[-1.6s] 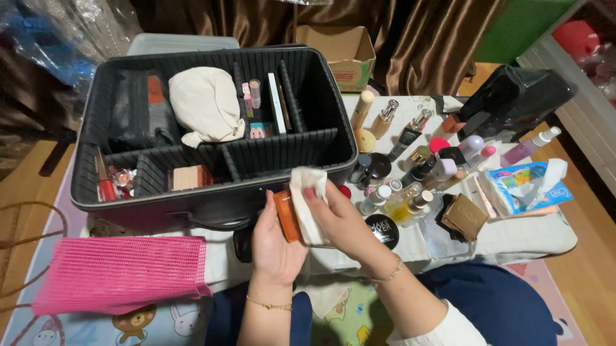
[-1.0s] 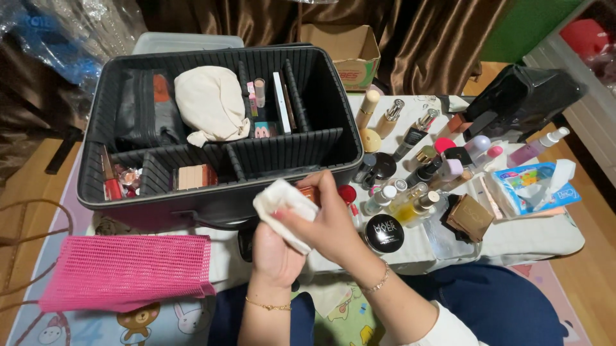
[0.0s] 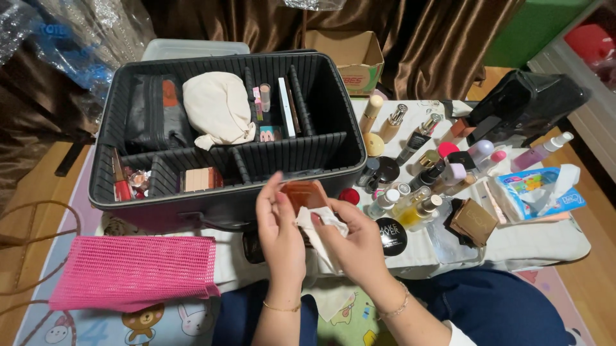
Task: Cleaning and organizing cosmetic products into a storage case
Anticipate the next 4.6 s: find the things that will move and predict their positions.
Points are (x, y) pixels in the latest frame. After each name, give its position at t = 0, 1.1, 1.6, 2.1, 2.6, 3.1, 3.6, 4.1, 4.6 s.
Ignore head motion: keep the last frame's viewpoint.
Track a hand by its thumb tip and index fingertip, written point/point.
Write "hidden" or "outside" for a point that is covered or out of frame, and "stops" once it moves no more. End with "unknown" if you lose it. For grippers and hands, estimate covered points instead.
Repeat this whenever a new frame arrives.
orange BLP compact: (305, 197) (289, 199) (288, 200) (286, 202) (285, 203) (282, 213) (276, 229) (273, 225) (306, 231)
white wiping tissue: (321, 229) (292, 221) (287, 207) (291, 228) (308, 228) (309, 231) (272, 197) (284, 199) (323, 210)
left hand: (283, 198)/(282, 177) (256, 195)/(292, 189) (265, 196)/(293, 192) (247, 191)/(283, 196) (247, 201)/(287, 183) (243, 198)/(287, 176) (250, 206)/(280, 192) (246, 201)/(268, 196) (292, 211)/(317, 203)
right hand: (318, 227)/(316, 205) (278, 233)/(279, 177) (268, 206)/(287, 188) (279, 235)/(277, 177) (300, 229)/(306, 205) (304, 239)/(295, 223) (258, 205)/(266, 194) (273, 195)/(267, 199) (299, 204)/(315, 197)

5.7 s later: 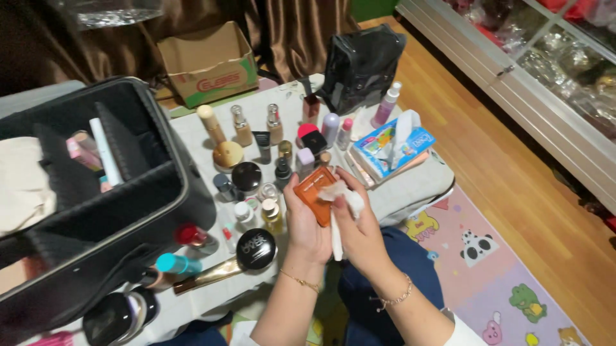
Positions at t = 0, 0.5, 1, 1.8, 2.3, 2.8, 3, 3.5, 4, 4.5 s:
orange BLP compact: (317, 194) (351, 195) (341, 197) (345, 191) (348, 196) stops
white wiping tissue: (344, 207) (385, 209) (384, 203) (373, 205) (344, 222) (211, 281) (136, 299) (20, 259) stops
left hand: (288, 169)/(320, 169) (330, 162)/(357, 177) (342, 198)/(330, 191) (344, 197)/(343, 183) (335, 212)/(330, 198) (188, 288)/(172, 250) (15, 325)/outside outside/(11, 287) (32, 266)/(31, 265) (16, 269)/(23, 269)
right hand: (336, 195)/(337, 168) (369, 200)/(366, 203) (376, 190)/(376, 193) (374, 195)/(373, 191) (347, 213)/(336, 197) (214, 267)/(208, 251) (125, 279)/(121, 269) (4, 236)/(8, 223) (6, 230)/(6, 219) outside

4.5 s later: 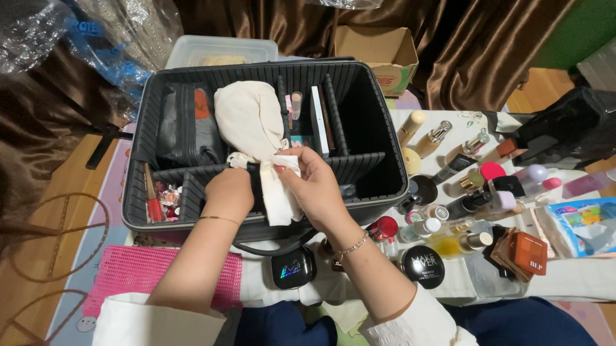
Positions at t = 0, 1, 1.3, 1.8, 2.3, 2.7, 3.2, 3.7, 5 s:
orange BLP compact: hidden (334, 221) (382, 213) (386, 210) (343, 229) (360, 220) hidden hidden (336, 217)
white wiping tissue: (279, 189) (358, 221) (388, 238) (373, 236) (365, 225) (352, 244) (350, 227) (354, 234) (347, 254)
left hand: (237, 190)/(239, 192) (314, 201)/(327, 191) (354, 214)/(383, 185) (362, 224)/(379, 196) (329, 222)/(360, 206) (330, 222)/(360, 199) (324, 220)/(350, 200) (324, 219)/(345, 195) (306, 221)/(329, 195)
right hand: (277, 167)/(277, 154) (357, 207)/(361, 196) (389, 236)/(394, 214) (372, 238)/(379, 200) (364, 235)/(360, 202) (348, 246)/(358, 206) (341, 222)/(362, 200) (344, 231)/(351, 205) (333, 250)/(340, 200)

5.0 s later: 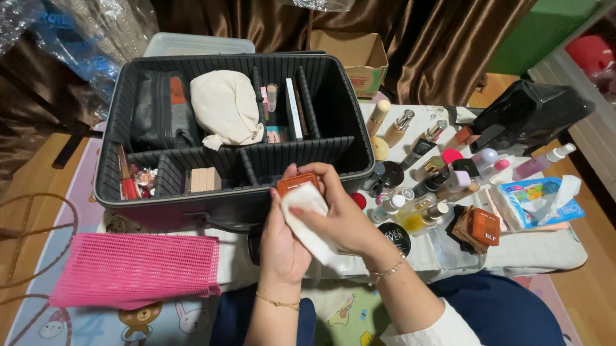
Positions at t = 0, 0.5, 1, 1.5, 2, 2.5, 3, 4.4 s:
orange BLP compact: (299, 187) (295, 189) (291, 191) (287, 200) (283, 199) (275, 198) (305, 194) (297, 200)
white wiping tissue: (308, 217) (309, 198) (303, 221) (310, 211) (305, 204) (322, 218) (331, 220) (306, 223)
left hand: (270, 190)/(293, 168) (293, 200)/(312, 186) (265, 192)/(283, 169) (265, 195)/(286, 171) (272, 199)/(290, 175) (242, 197)/(260, 166) (298, 197)/(268, 170) (273, 193)/(295, 167)
right hand: (295, 214)/(301, 169) (300, 188)/(315, 187) (294, 212)/(303, 158) (308, 192)/(307, 167) (305, 188)/(308, 169) (325, 202)/(322, 197) (307, 215)/(318, 205) (291, 230)/(311, 200)

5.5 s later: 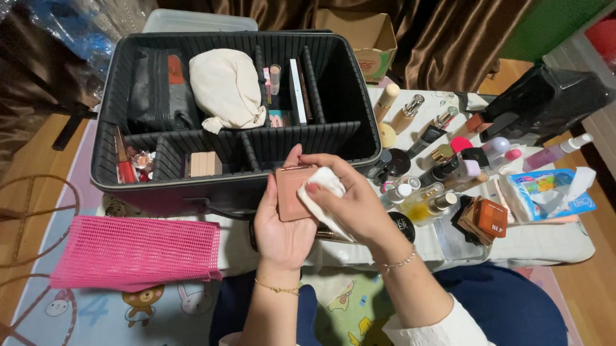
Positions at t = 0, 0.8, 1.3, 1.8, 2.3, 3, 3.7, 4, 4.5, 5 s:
orange BLP compact: (295, 192) (294, 208) (293, 206) (298, 182) (335, 196) (491, 221) (532, 221) (516, 223) (499, 213) (500, 211)
white wiping tissue: (322, 195) (302, 186) (303, 187) (301, 206) (386, 211) (492, 227) (549, 229) (538, 219) (516, 207) (512, 213)
left hand: (270, 177)/(295, 148) (278, 177)/(299, 152) (273, 178)/(295, 152) (270, 178)/(291, 150) (305, 177)/(329, 147) (487, 203)/(498, 183) (522, 229)/(518, 196) (506, 219)/(507, 209) (497, 217)/(493, 204) (492, 218)/(489, 202)
right hand: (300, 198)/(300, 163) (285, 186)/(307, 163) (292, 189)/(300, 161) (284, 202)/(302, 161) (386, 185)/(384, 168) (493, 209)/(500, 204) (541, 217)/(545, 210) (530, 209)/(540, 206) (508, 202)/(517, 194) (504, 211)/(518, 193)

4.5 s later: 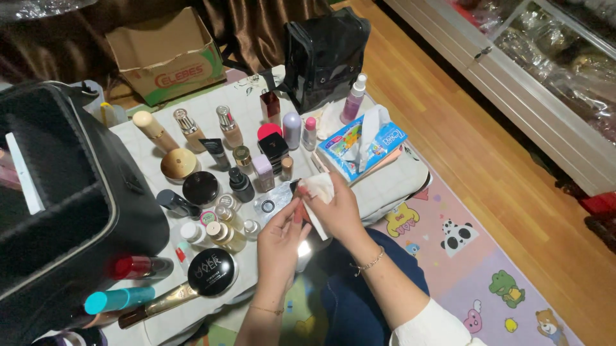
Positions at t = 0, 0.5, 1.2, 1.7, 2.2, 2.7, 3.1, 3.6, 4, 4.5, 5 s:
orange BLP compact: (305, 210) (306, 208) (307, 204) (301, 199) (303, 198) (307, 197) (306, 192) (306, 190) (304, 189) (310, 194) (309, 197)
white wiping tissue: (318, 197) (310, 208) (321, 217) (345, 194) (323, 205) (318, 219) (318, 205) (322, 201) (317, 203) (309, 214) (313, 222)
left hand: (301, 218)/(301, 202) (297, 222)/(296, 202) (292, 216)/(296, 202) (283, 215)/(282, 199) (292, 217)/(293, 201) (289, 216)/(291, 202) (308, 226)/(308, 208) (314, 224)/(312, 206) (308, 224)/(306, 207) (295, 227)/(295, 212) (294, 226)/(293, 206)
right hand: (305, 198)/(316, 182) (298, 213)/(311, 184) (315, 227)/(314, 184) (344, 184)/(344, 172) (315, 199)/(315, 189) (306, 224)/(309, 185) (308, 202)/(322, 189) (312, 189)/(318, 183) (305, 198)/(315, 184) (298, 218)/(310, 185) (299, 223)/(305, 186)

